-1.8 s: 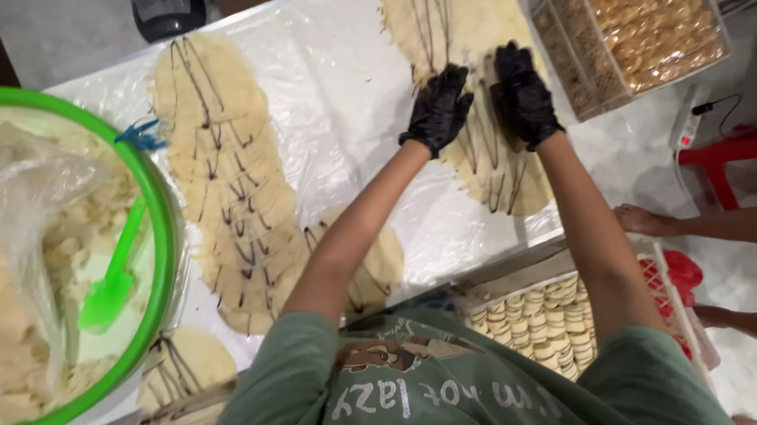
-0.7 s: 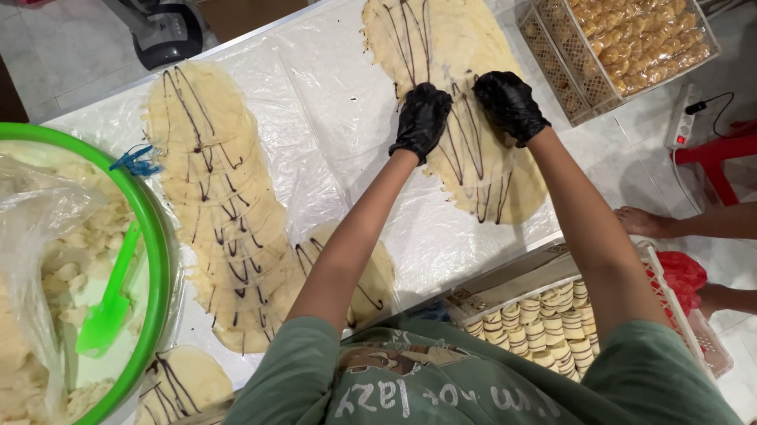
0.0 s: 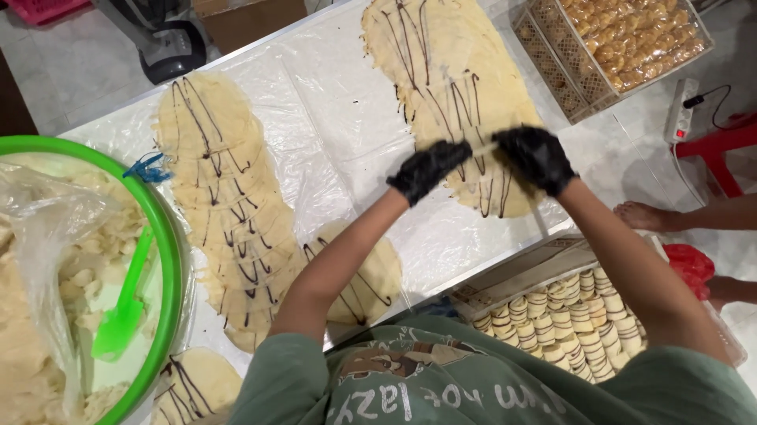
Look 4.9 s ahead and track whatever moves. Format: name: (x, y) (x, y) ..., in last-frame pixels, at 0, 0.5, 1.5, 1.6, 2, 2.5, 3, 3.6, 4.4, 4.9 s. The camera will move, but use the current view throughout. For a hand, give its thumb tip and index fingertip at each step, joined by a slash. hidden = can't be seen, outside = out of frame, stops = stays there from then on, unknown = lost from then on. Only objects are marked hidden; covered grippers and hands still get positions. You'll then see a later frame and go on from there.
thin chocolate-striped crepe: (480, 159) (514, 247) (359, 252) (364, 270) stops
thin chocolate-striped crepe: (418, 47) (418, 47) (418, 47) (418, 47) (418, 47) (426, 40) (422, 49) (421, 48) (461, 176) (366, 214)
left hand: (449, 137)/(477, 147) (471, 276)/(482, 244) (341, 295)/(346, 277) (350, 249)/(351, 239) (413, 32)/(408, 9) (412, 21)/(404, 1) (415, 17)/(410, 16) (404, 18)/(403, 10) (434, 189)/(442, 172) (318, 217)/(334, 210)
right hand: (493, 142)/(484, 141) (535, 253)/(532, 234) (430, 237)/(412, 231) (432, 216)/(419, 200) (450, 44)/(449, 14) (423, 20)/outside (425, 13)/outside (422, 13)/(419, 0) (480, 169)/(474, 161) (377, 197)/(367, 186)

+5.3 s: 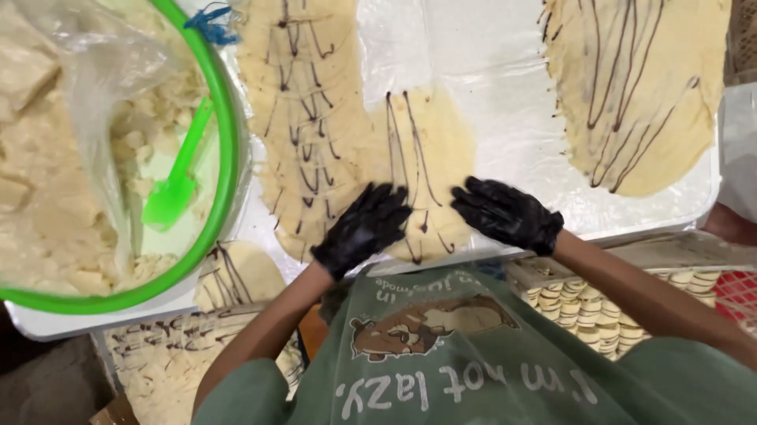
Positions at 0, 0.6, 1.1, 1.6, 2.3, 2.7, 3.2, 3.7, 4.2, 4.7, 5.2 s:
left hand: (410, 208)/(413, 182) outside outside outside outside outside outside outside outside outside outside
right hand: (479, 200)/(460, 186) outside outside outside outside outside outside outside outside stops

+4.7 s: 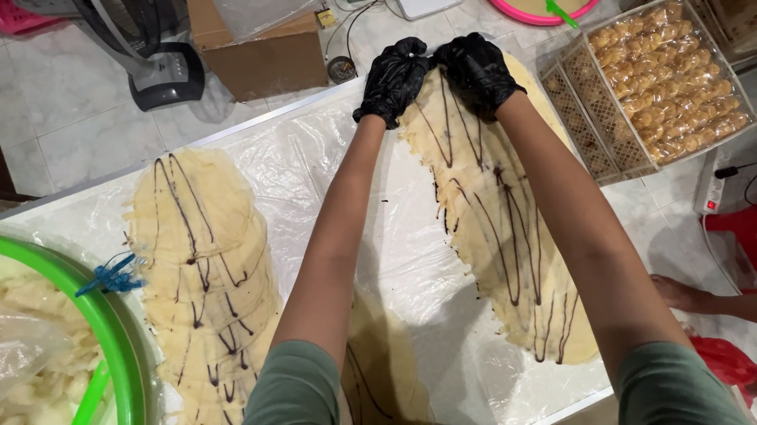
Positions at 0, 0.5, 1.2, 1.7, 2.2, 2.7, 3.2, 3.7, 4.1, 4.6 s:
thin chocolate-striped crepe: (457, 118) (457, 122) (458, 122) (462, 126) (460, 129) (478, 142) (486, 140) (491, 130) (504, 126) (520, 200)
left hand: (439, 52)/(428, 50) (436, 57)/(428, 54) (425, 60)/(425, 51) (428, 61)/(426, 52) (436, 88)/(441, 69) (457, 134)/(473, 114) (467, 141)/(479, 120) (481, 146)/(491, 122) (514, 159)/(522, 136) (520, 224)/(536, 203)
right hand: (457, 69)/(453, 62) (457, 67)/(452, 59) (456, 76)/(450, 68) (456, 86)/(449, 77) (462, 88)/(455, 79) (479, 105)/(470, 88) (492, 79)/(490, 58) (487, 80)/(488, 80) (523, 106)/(523, 103) (566, 203)/(566, 180)

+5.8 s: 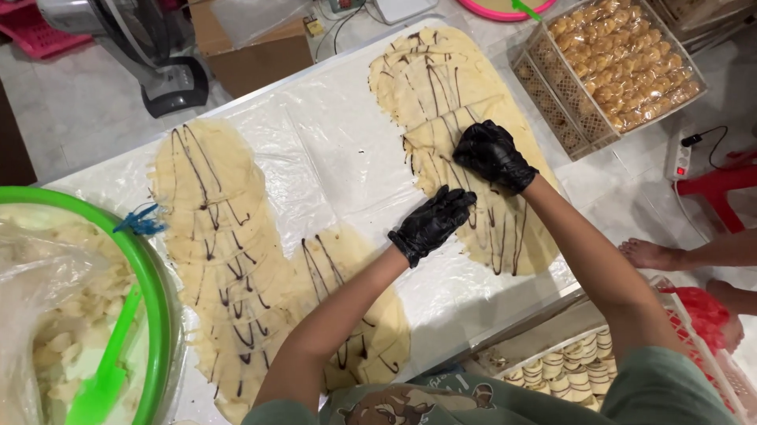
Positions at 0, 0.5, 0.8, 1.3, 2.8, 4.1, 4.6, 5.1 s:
thin chocolate-striped crepe: (450, 136) (450, 138) (451, 136) (429, 106) (388, 212) (341, 256) (334, 266) (334, 266)
left hand: (444, 196)/(458, 187) (445, 200)/(459, 190) (447, 197)/(462, 189) (444, 198)/(457, 189) (415, 161)/(415, 143) (264, 285)/(279, 252) (292, 293)/(307, 275) (423, 213)/(424, 191)
right hand: (458, 157)/(455, 147) (467, 156)/(465, 149) (462, 153)/(460, 147) (446, 109)/(444, 106) (401, 221)/(428, 177) (351, 240)/(342, 222) (379, 299)/(364, 294) (471, 209)/(473, 184)

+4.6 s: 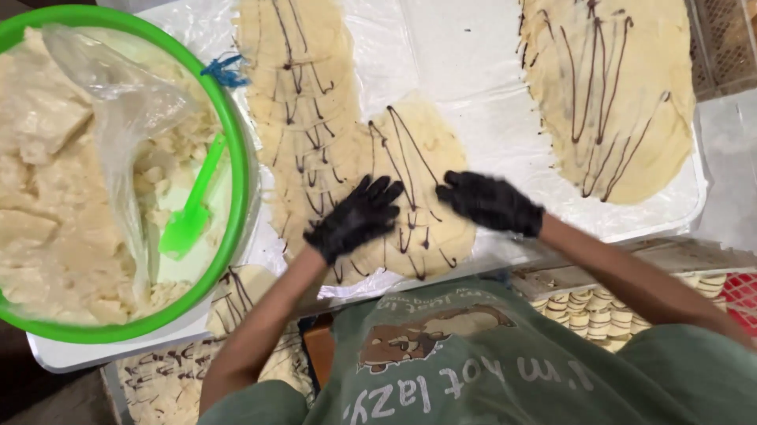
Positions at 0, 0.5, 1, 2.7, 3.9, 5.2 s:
thin chocolate-striped crepe: (597, 85) (597, 85) (581, 88) (609, 160) (591, 128) (611, 239)
left hand: (372, 175)/(388, 161) (529, 117)/(538, 91) (575, 53)/(574, 27) (548, 145)/(562, 141) (578, 95)/(570, 82) (569, 213)/(590, 186)
right hand: (457, 201)/(442, 192) (587, 123)/(602, 92) (593, 33)/outside (575, 212)/(626, 175) (652, 113)/(647, 101) (726, 211)/(672, 175)

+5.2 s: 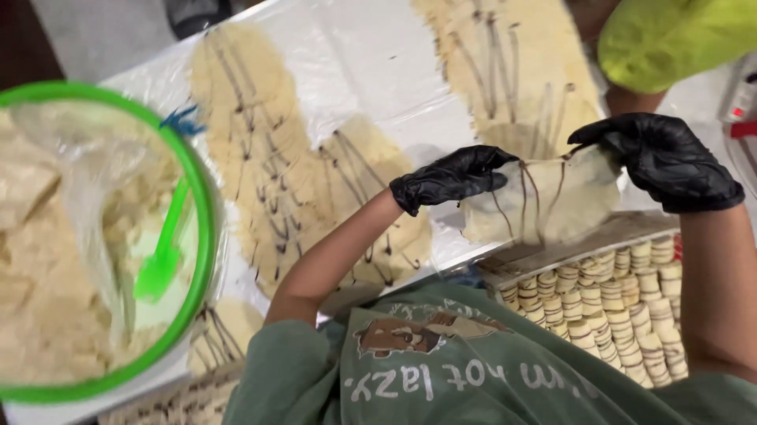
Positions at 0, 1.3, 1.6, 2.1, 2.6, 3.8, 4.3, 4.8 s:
thin chocolate-striped crepe: (544, 198) (352, 169) (352, 169) (352, 169) (352, 169) (352, 169) hidden hidden
thin chocolate-striped crepe: (491, 73) (491, 73) (491, 73) (506, 80) (503, 88) (445, 221) (349, 156) (351, 160)
left hand: (500, 180)/(518, 156) (428, 96)/(430, 68) (495, 49)/(482, 19) (487, 51)/(483, 25) (482, 61)/(485, 39) (400, 181)/(402, 162) (338, 172)/(329, 148) (443, 59)/(443, 37)
right hand: (615, 149)/(576, 132) (485, 83)/(497, 28) (500, 41)/outside (498, 37)/(508, 18) (515, 55)/(509, 33) (474, 162)/(458, 148) (384, 127)/(374, 115) (500, 42)/(504, 1)

